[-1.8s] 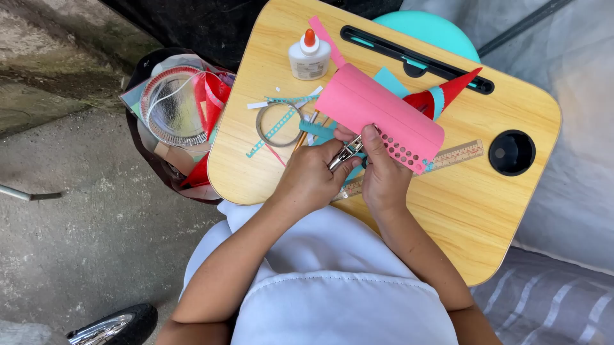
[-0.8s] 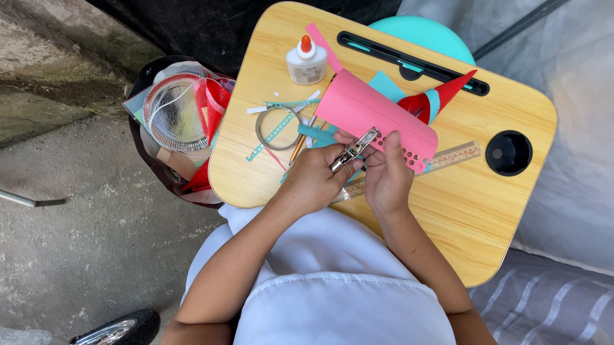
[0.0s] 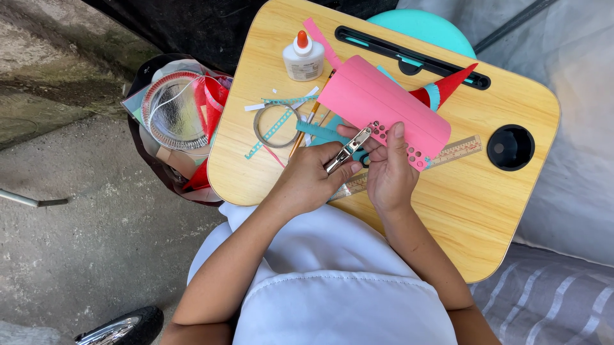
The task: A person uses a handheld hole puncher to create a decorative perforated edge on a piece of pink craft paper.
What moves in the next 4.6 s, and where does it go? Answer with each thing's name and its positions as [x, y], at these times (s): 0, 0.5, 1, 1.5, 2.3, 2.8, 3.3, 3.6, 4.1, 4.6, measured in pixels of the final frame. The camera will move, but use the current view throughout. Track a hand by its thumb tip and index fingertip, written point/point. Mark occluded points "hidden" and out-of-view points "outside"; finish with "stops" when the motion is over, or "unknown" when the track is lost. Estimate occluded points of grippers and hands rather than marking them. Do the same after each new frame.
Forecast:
pink craft paper sheet: [385, 109] [384, 113] [382, 116] [383, 114] [379, 109] [380, 113] [383, 113] [389, 119] stops
left hand: [355, 162]/[344, 171] [354, 162]/[341, 173] [356, 160]/[340, 171] [358, 164]/[340, 175] [350, 173]/[340, 165] [338, 166]/[347, 156] [351, 155]/[358, 148] [354, 158]/[351, 159] [357, 160]/[347, 162] [355, 160]/[345, 164]
right hand: [406, 124]/[354, 120] [409, 127]/[353, 123] [366, 129]/[348, 125] [354, 125]/[352, 127] [387, 127]/[346, 130] [393, 128]/[356, 125] [391, 125]/[371, 119] [390, 119]/[377, 123] [386, 124]/[377, 122] [386, 126]/[377, 124]

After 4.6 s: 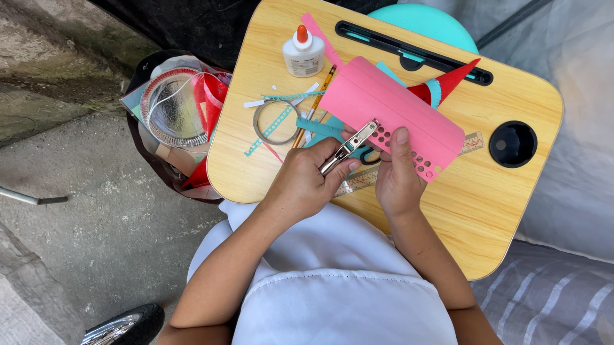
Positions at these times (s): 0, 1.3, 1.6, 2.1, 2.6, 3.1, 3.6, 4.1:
left hand: [355, 157]/[345, 161] [341, 152]/[338, 158] [344, 153]/[342, 158] stops
right hand: [388, 122]/[378, 120] [389, 126]/[374, 121] [396, 121]/[362, 119] [402, 132]/[366, 127] [402, 134]/[367, 126] [376, 132]/[374, 119] [363, 128]/[367, 119] [418, 129]/[402, 104]

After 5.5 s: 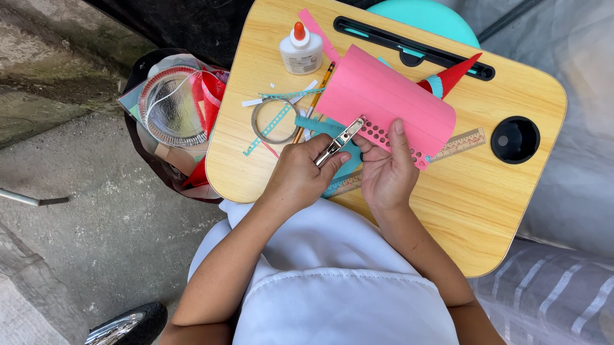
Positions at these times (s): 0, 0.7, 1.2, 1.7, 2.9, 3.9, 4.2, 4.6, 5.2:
pink craft paper sheet: [386, 103] [385, 114] [386, 117] [382, 110] [391, 108] [392, 116] stops
right hand: [402, 121]/[396, 100] [360, 121]/[371, 117] [367, 127]/[381, 114] [400, 122]/[377, 110] [399, 126]/[384, 111] [364, 128]/[374, 115] [391, 125]/[381, 111] [392, 128]/[383, 110] [393, 130]/[387, 110]

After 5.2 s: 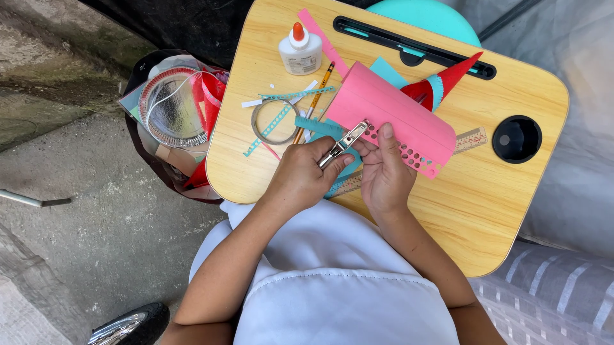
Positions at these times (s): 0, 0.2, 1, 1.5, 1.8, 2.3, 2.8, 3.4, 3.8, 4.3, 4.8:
right hand: [393, 130]/[386, 110] [381, 130]/[385, 114] [383, 127]/[387, 112] [399, 121]/[388, 107] [396, 121]/[387, 108] [396, 122]/[388, 108] [364, 127]/[359, 116] [365, 128]/[366, 133] [380, 124]/[355, 120] [390, 124]/[347, 122] [392, 127]/[351, 123]

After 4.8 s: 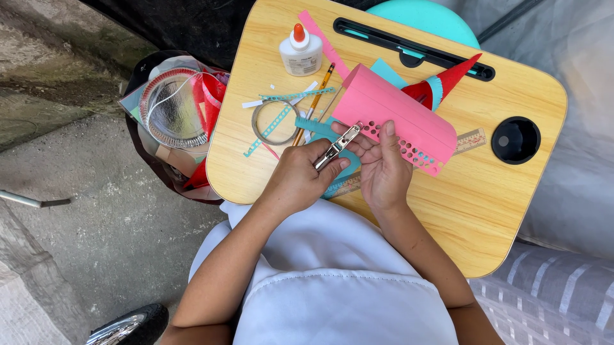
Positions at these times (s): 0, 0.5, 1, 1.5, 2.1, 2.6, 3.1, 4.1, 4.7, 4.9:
right hand: [392, 128]/[351, 124] [393, 129]/[354, 124] [357, 132]/[362, 117] [359, 133]/[373, 115] [387, 124]/[369, 124] [386, 128]/[375, 116] [385, 131]/[374, 120] [368, 120]/[370, 115] [366, 123]/[369, 119] [378, 125]/[374, 123]

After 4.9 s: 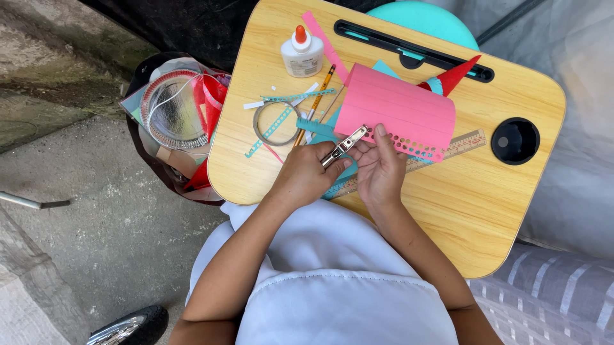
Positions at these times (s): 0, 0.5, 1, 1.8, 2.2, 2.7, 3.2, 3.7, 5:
right hand: [379, 126]/[375, 124] [387, 134]/[383, 130] [388, 134]/[385, 130] [363, 127]/[365, 117] [362, 127]/[364, 119] [362, 125]/[364, 119] [382, 125]/[378, 119] [392, 128]/[389, 121] [363, 127]/[361, 120]

